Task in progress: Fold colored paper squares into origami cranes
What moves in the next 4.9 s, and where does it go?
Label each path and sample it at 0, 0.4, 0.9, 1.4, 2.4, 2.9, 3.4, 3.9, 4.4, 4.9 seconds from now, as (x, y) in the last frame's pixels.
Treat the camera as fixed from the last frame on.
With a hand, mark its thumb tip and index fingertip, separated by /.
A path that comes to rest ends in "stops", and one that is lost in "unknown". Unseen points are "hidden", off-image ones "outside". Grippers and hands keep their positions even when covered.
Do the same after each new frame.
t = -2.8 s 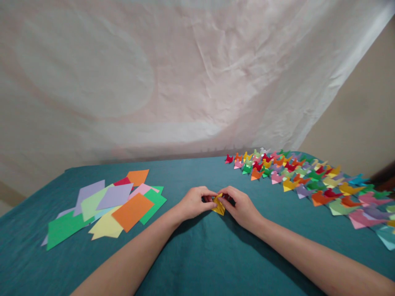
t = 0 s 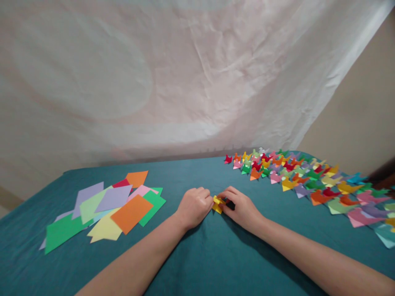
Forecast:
left hand: (214, 202)/(208, 205) (214, 202)/(209, 204) (213, 202)/(209, 204) (217, 204)/(216, 202) (216, 203)/(213, 203) (216, 203)/(211, 204) (212, 202)/(212, 203) (208, 203)/(215, 201) (209, 202)/(216, 202) (206, 199)/(216, 200)
right hand: (223, 204)/(217, 200) (223, 204)/(215, 200) (222, 204)/(215, 200) (223, 205)/(215, 201) (219, 205)/(218, 203) (220, 204)/(222, 208) (220, 206)/(221, 209) (219, 208)/(216, 208) (229, 208)/(215, 207) (226, 204)/(211, 203)

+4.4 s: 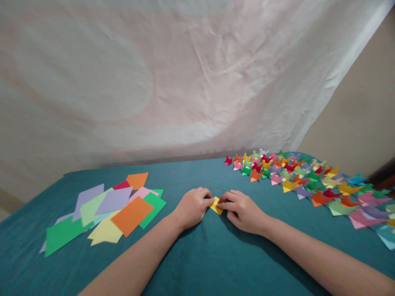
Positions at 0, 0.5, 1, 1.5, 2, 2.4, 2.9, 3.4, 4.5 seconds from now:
left hand: (210, 204)/(216, 204) (207, 201)/(216, 202) (209, 202)/(217, 203) (208, 203)/(217, 203) (209, 204)/(217, 203) (212, 206)/(217, 203) (217, 217)/(221, 214) (215, 219)/(221, 216) (214, 200)/(215, 191)
right hand: (229, 210)/(216, 209) (227, 206)/(212, 205) (225, 209)/(214, 207) (233, 214)/(216, 214) (237, 222)/(218, 219) (238, 224)/(219, 221) (239, 223)/(220, 220) (229, 204)/(223, 204) (220, 209)/(221, 202)

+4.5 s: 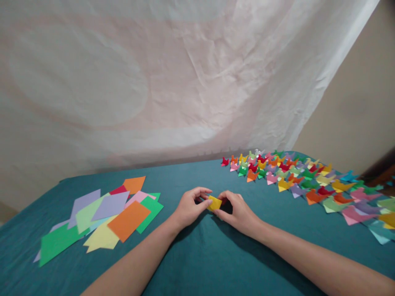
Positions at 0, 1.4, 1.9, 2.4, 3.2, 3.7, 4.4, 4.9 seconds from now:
left hand: (211, 202)/(212, 193) (213, 208)/(216, 207) (217, 213)/(220, 206) (218, 214)/(219, 205) (217, 213)/(219, 206) (217, 214)/(219, 206) (218, 214)/(219, 199) (219, 212)/(219, 199)
right hand: (217, 211)/(218, 203) (219, 207)/(220, 210) (226, 205)/(223, 206) (229, 209)/(225, 208) (229, 208)/(224, 208) (229, 208)/(225, 208) (226, 214)/(220, 211) (224, 214)/(220, 210)

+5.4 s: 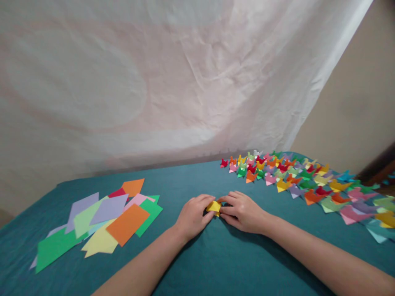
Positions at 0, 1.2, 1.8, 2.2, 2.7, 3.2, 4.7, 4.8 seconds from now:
left hand: (214, 212)/(218, 201) (213, 205)/(217, 198) (210, 207)/(217, 197) (215, 205)/(214, 192) (215, 204)/(218, 200) (216, 204)/(219, 202) (218, 209)/(222, 200) (217, 210)/(221, 200)
right hand: (223, 216)/(220, 215) (220, 202)/(217, 202) (217, 206)/(215, 204) (216, 205)/(215, 203) (216, 203)/(215, 204) (216, 203)/(211, 202) (217, 202)/(214, 205) (217, 202)/(214, 205)

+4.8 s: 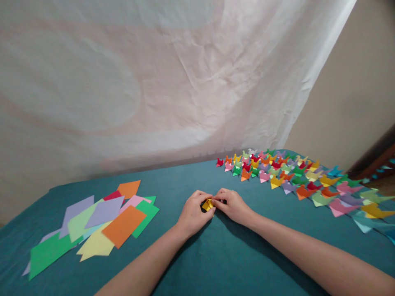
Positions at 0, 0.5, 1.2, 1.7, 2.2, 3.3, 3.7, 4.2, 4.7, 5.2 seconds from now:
left hand: (213, 208)/(217, 199) (212, 209)/(217, 202) (209, 209)/(216, 205) (209, 209)/(215, 206) (210, 211)/(215, 207) (206, 216)/(216, 207) (206, 215)/(216, 206) (206, 215)/(216, 206) (207, 214)/(216, 211) (207, 217)/(217, 214)
right hand: (213, 201)/(210, 204) (215, 203)/(211, 203) (217, 203)/(214, 204) (218, 212)/(215, 209) (217, 212)/(218, 209) (222, 219)/(216, 217) (223, 219)/(219, 221) (222, 206)/(212, 205) stops

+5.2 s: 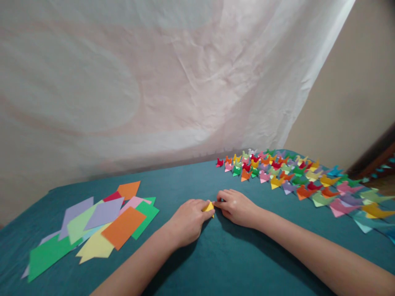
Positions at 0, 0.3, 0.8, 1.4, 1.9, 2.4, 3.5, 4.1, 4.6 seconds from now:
left hand: (207, 218)/(217, 215) (201, 222)/(216, 221) (196, 223)/(214, 207) (197, 217)/(212, 199) (198, 217)/(212, 199) (197, 210)/(211, 202) (201, 206)/(209, 199) (204, 203)/(207, 207) (205, 207)/(209, 206)
right hand: (222, 208)/(213, 207) (221, 208)/(213, 206) (219, 210)/(214, 207) (221, 210)/(212, 208) (224, 219)/(215, 221) (225, 216)/(214, 225) (214, 208)/(207, 207) (211, 203)/(207, 206) (212, 204)/(207, 206)

